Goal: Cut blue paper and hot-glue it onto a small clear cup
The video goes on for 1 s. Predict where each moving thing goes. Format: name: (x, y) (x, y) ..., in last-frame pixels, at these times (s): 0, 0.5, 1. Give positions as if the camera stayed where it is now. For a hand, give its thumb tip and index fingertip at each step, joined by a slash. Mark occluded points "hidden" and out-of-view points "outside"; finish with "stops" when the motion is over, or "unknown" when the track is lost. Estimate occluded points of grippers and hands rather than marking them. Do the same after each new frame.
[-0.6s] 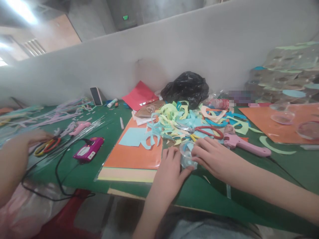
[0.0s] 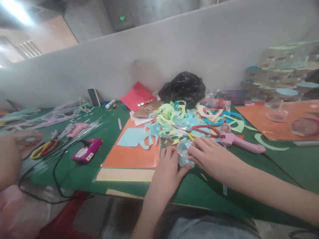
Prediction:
right hand: (190, 155)/(194, 158) (188, 162)/(188, 148) (184, 155)/(183, 142)

